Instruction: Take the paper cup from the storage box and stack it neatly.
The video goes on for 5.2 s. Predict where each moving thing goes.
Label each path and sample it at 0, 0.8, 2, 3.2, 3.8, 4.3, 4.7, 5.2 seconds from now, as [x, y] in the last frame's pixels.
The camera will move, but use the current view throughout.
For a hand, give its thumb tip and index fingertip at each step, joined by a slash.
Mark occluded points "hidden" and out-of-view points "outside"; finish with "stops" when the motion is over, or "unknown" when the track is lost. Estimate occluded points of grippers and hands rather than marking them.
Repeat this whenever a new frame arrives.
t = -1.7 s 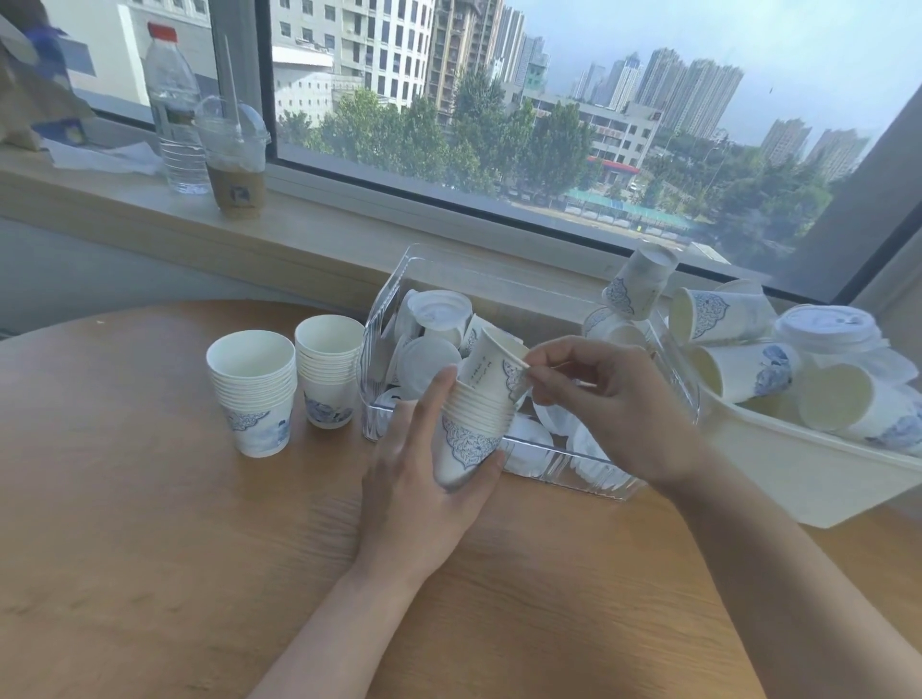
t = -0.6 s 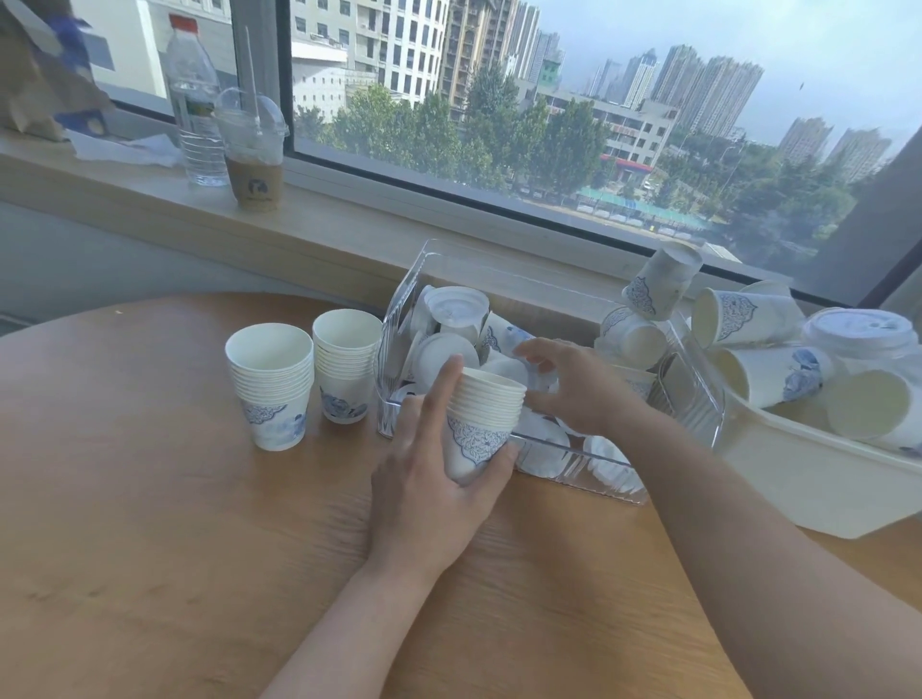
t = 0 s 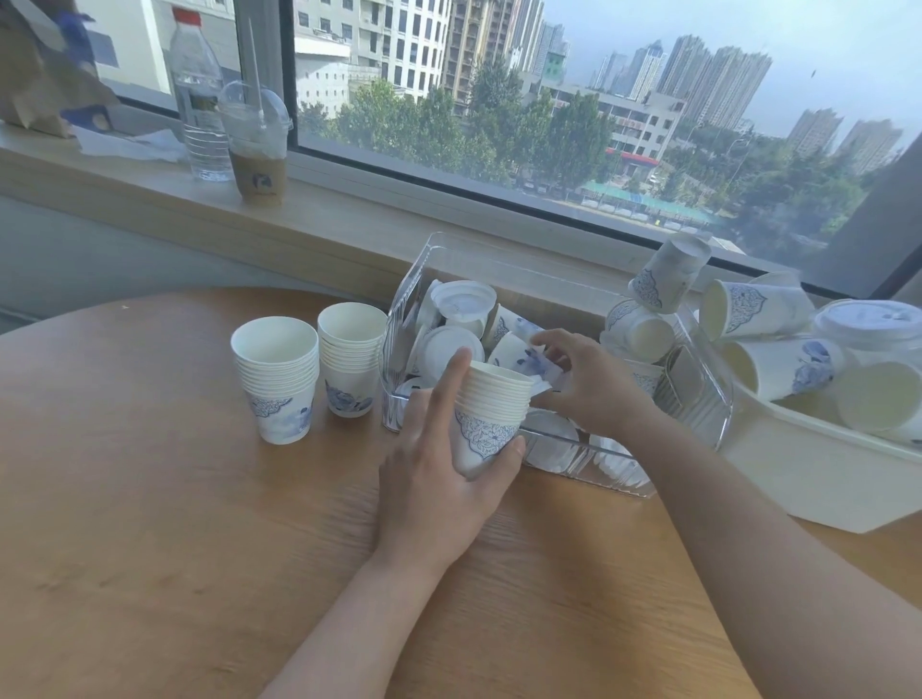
stack of blue-patterned paper cups: [487, 418] [491, 419] [498, 444] [376, 414] [335, 405] stops
blue-patterned paper cup: [521, 362] [559, 322] [515, 355] hidden hidden hidden hidden hidden
left hand: [516, 440]/[459, 348] [522, 443]/[464, 353] [516, 466]/[477, 362] [398, 445]/[336, 364] [359, 436]/[290, 356] [361, 436]/[287, 353] [448, 415]/[429, 357] [462, 418]/[446, 379]
right hand: [519, 400]/[531, 342] [581, 331]/[591, 303] [530, 388]/[568, 321] [485, 431]/[476, 391] [483, 432]/[478, 396] [483, 432]/[478, 396] [495, 425]/[491, 389] [527, 362]/[537, 325]

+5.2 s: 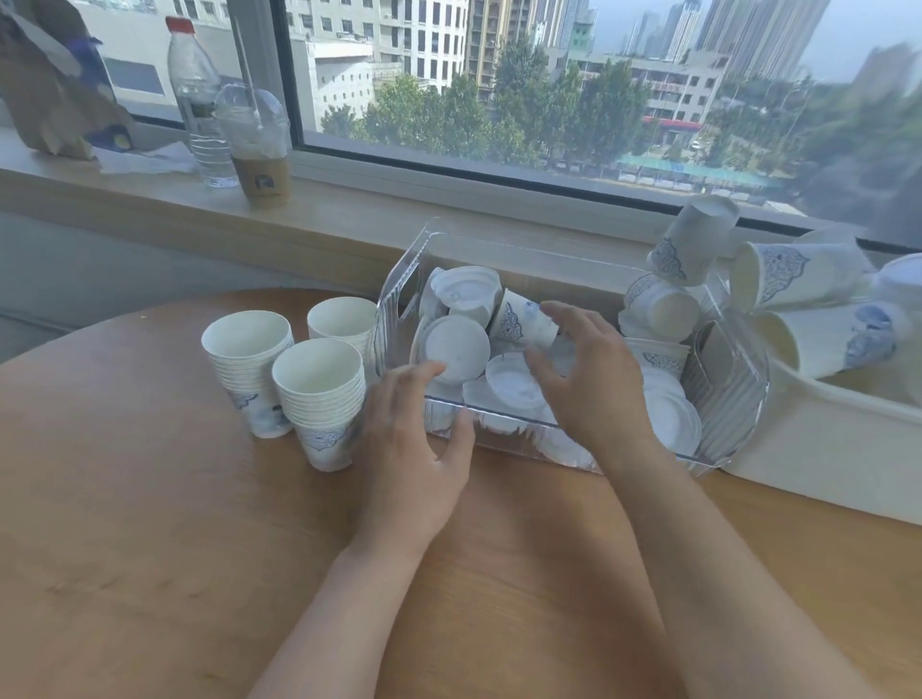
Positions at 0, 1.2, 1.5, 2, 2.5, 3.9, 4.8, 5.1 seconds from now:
blue-patterned paper cup: [523, 321] [449, 371] [441, 382] [439, 391] [439, 391] [440, 395] [435, 401] [435, 400]
blue-patterned paper cup: hidden [458, 287] [458, 287] [458, 287] [458, 287] [441, 328] hidden hidden
white plastic cup lid: hidden hidden hidden [443, 333] [443, 333] hidden [474, 330] [509, 362]
left hand: [460, 411]/[442, 371] [481, 396]/[394, 322] [470, 396]/[392, 324] [471, 388]/[404, 335] [468, 388]/[399, 337] [468, 388]/[393, 321] [462, 400]/[399, 341] [464, 399]/[400, 338]
right hand: [532, 348]/[542, 308] [456, 390]/[458, 338] [483, 312]/[468, 306] [524, 323]/[517, 341] [472, 290]/[496, 272] [474, 349]/[463, 284] [499, 324]/[491, 298] [499, 319]/[495, 274]

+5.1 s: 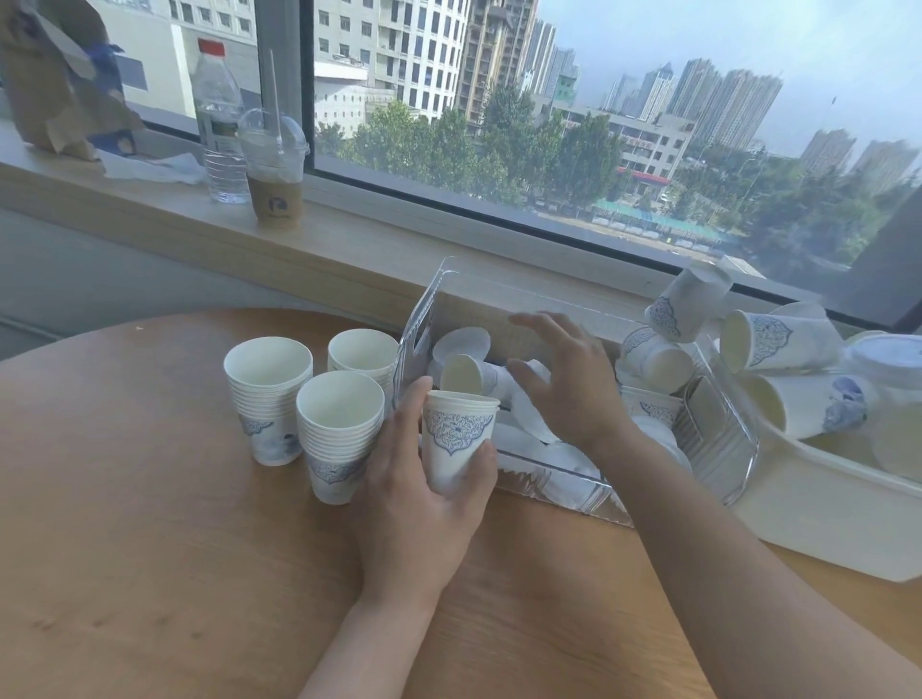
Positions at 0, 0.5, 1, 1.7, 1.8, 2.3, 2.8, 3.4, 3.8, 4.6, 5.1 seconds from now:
blue-patterned paper cup: [455, 440] [457, 439] [498, 451] [533, 462] stops
blue-patterned paper cup: [473, 378] [482, 371] [570, 376] hidden hidden hidden hidden hidden hidden hidden hidden
blue-patterned paper cup: [687, 303] [687, 303] [687, 303] [687, 303] [687, 303] [689, 309] [685, 329] [656, 377] [656, 377] [629, 368] [612, 430]
left hand: [486, 442]/[424, 377] [487, 442]/[424, 377] [526, 456]/[467, 382] [562, 479]/[514, 397] [562, 476]/[514, 397] [558, 473]/[508, 391] [561, 477]/[501, 387] [561, 480]/[503, 394] [561, 478]/[499, 392] stops
right hand: [511, 361]/[509, 318] [471, 391]/[470, 336] [558, 331]/[548, 312] [663, 311]/[690, 259] [679, 300]/[709, 243] [686, 295]/[697, 263] [682, 313]/[694, 287] [671, 335]/[669, 293] [620, 372]/[610, 323] [624, 361]/[620, 317] [569, 367]/[570, 327]

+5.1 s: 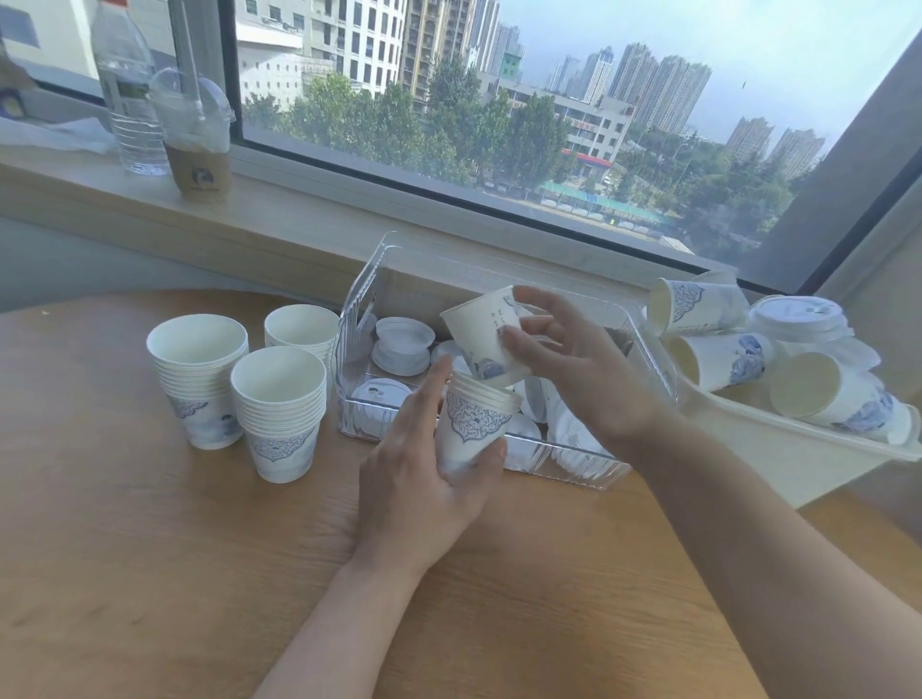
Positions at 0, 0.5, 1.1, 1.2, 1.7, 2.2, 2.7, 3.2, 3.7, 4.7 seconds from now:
blue-patterned paper cup: [473, 425] [457, 419] [450, 416] [453, 414] [457, 414] [467, 422] [463, 421] [464, 420] [467, 420] [453, 422]
blue-patterned paper cup: [488, 337] [465, 363] hidden hidden hidden hidden hidden hidden hidden hidden
blue-patterned paper cup: [591, 329] [591, 329] [591, 329] [502, 332] [489, 312] [489, 366] hidden hidden hidden hidden
blue-patterned paper cup: [585, 374] [585, 374] [585, 374] [585, 374] [585, 374] [585, 374] [585, 374] [556, 378] [525, 338] [486, 381]
left hand: [500, 437]/[442, 355] [486, 427]/[419, 344] [481, 419]/[421, 355] [482, 420]/[423, 353] [488, 423]/[429, 349] [495, 434]/[441, 355] [489, 434]/[441, 355] [492, 434]/[443, 355] [496, 437]/[448, 356] [486, 437]/[425, 344]
right hand: [506, 333]/[507, 295] [500, 366]/[488, 348] [516, 332]/[531, 292] [518, 329]/[528, 293] [537, 311]/[525, 308] [527, 358]/[508, 360] [554, 370]/[547, 332] [574, 355]/[562, 343] [569, 316]/[556, 302] [496, 371]/[470, 368]

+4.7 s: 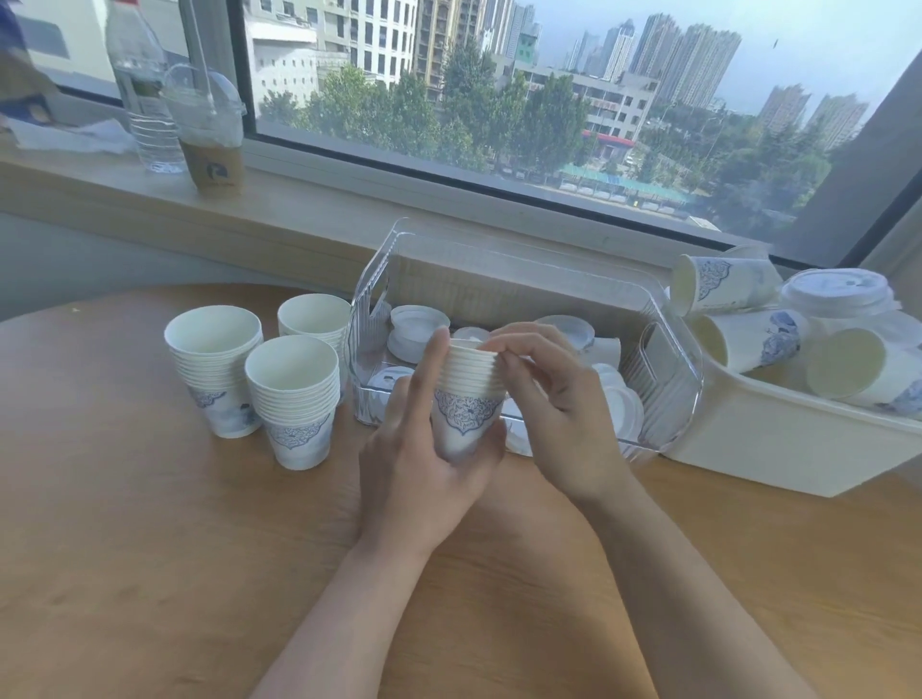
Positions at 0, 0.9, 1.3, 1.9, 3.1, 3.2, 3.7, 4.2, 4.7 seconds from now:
blue-patterned paper cup: [467, 408] [360, 439] [206, 447] [201, 430] [212, 428] stops
blue-patterned paper cup: [602, 352] [602, 352] [602, 352] [602, 352] [602, 352] [602, 352] [580, 340] [557, 325] [610, 387]
left hand: [501, 422]/[436, 329] [389, 474]/[301, 369] [246, 479]/[121, 391] [230, 465]/[132, 382] [502, 439]/[492, 404] [502, 434]/[491, 407] [498, 432]/[498, 408] [502, 429]/[484, 385] [643, 415]/[589, 341]
right hand: [510, 355]/[483, 352] [454, 411]/[436, 398] [453, 415]/[433, 401] [451, 414]/[431, 402] [558, 401]/[546, 378] [581, 377]/[570, 352] [587, 353]/[584, 337] [601, 346]/[584, 332] [681, 396]/[659, 396]

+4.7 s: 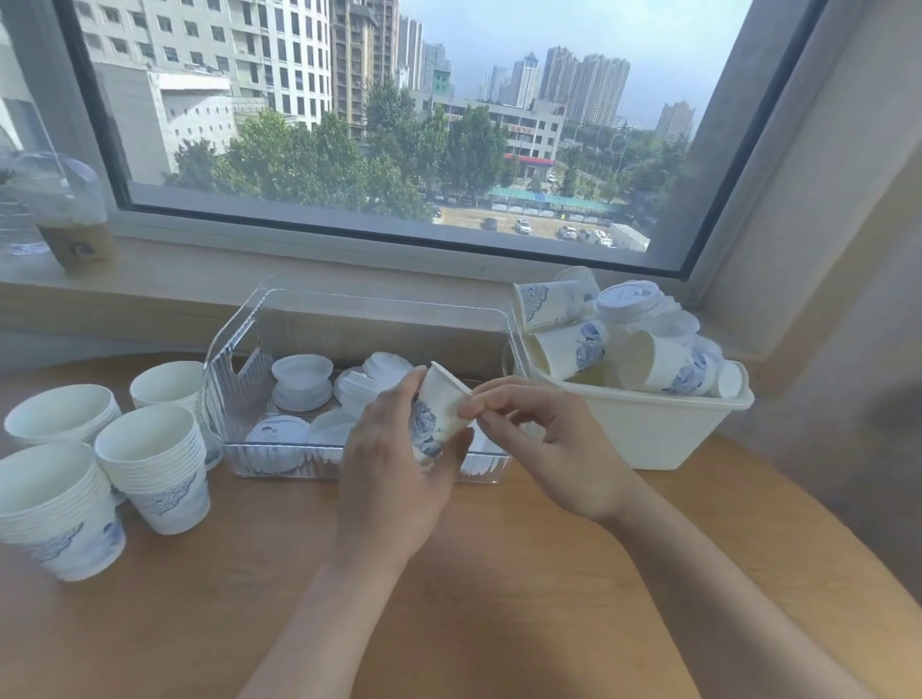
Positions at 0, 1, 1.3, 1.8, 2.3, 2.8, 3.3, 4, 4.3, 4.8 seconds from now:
blue-patterned paper cup: [436, 411] [465, 371] [468, 369] [481, 368] [489, 379] [489, 372] [490, 376] [495, 381] [500, 384] [490, 377]
blue-patterned paper cup: [549, 304] [535, 297] [534, 297] [515, 300] [508, 329] hidden hidden hidden hidden hidden
blue-patterned paper cup: [568, 349] [568, 349] [568, 349] [568, 349] [568, 349] [568, 349] [578, 357] [562, 344] [543, 311] [504, 343]
left hand: [466, 431]/[419, 373] [490, 386]/[442, 326] [491, 386]/[444, 327] [505, 385]/[461, 323] [519, 388]/[471, 314] [517, 384]/[479, 326] [518, 392]/[477, 327] [522, 396]/[482, 330] [527, 400]/[489, 331] [513, 388]/[474, 322]
right hand: [484, 412]/[463, 415] [513, 316]/[509, 266] [517, 314]/[509, 265] [515, 282]/[512, 244] [526, 321]/[530, 304] [556, 366]/[556, 309] [557, 374]/[572, 346] [554, 356]/[563, 340] [551, 311]/[561, 310] [557, 287]/[565, 255]

